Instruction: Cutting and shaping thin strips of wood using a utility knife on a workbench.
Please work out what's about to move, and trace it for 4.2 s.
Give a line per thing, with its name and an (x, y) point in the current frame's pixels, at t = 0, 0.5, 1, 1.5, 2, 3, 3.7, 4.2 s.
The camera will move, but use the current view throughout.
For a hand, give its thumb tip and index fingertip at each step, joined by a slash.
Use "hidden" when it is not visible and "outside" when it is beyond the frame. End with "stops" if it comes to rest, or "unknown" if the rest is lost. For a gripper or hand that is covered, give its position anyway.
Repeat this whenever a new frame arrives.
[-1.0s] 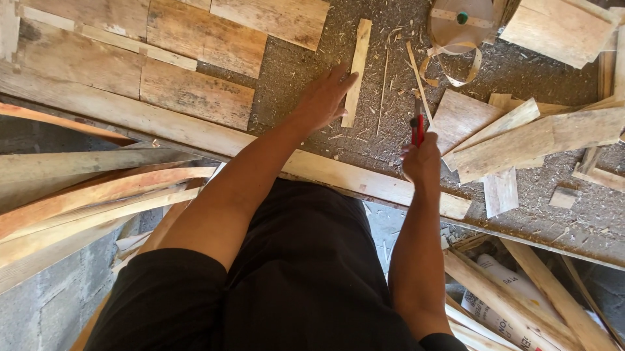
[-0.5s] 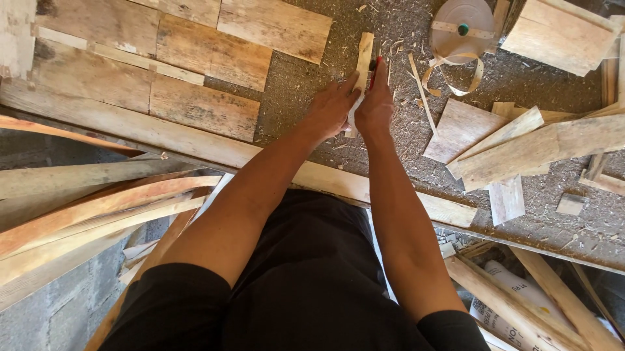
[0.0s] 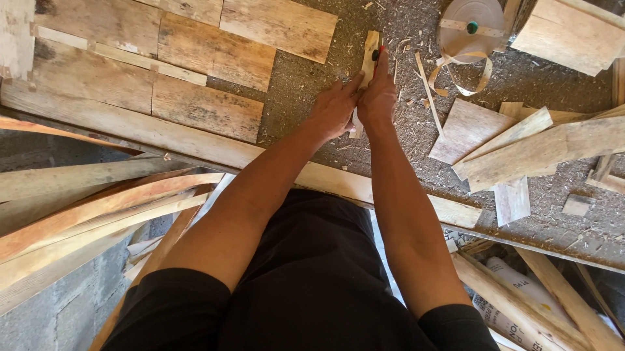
red utility knife: (379, 59) (379, 57) (379, 58) (379, 58) (378, 58) (374, 74) (377, 63) (375, 62)
right hand: (370, 88)/(391, 50) (370, 89)/(390, 49) (373, 89)/(392, 51) (368, 88)/(390, 50) (369, 85)/(387, 51) (370, 93)/(380, 62) (373, 86)/(385, 55) (375, 88)/(383, 56)

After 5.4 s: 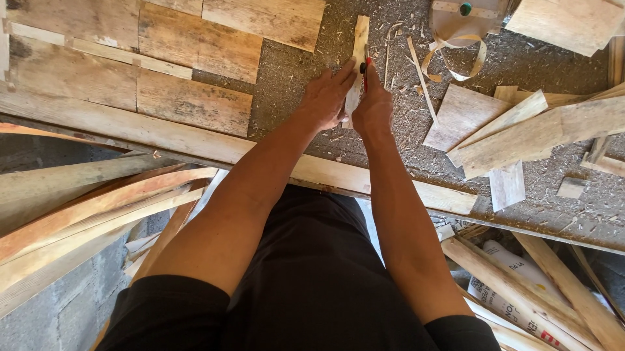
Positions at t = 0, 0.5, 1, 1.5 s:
red utility knife: (366, 71) (363, 80) (360, 91) (361, 102)
right hand: (367, 97)/(370, 63) (355, 105)/(368, 74) (357, 123)/(367, 87) (359, 136)/(366, 100)

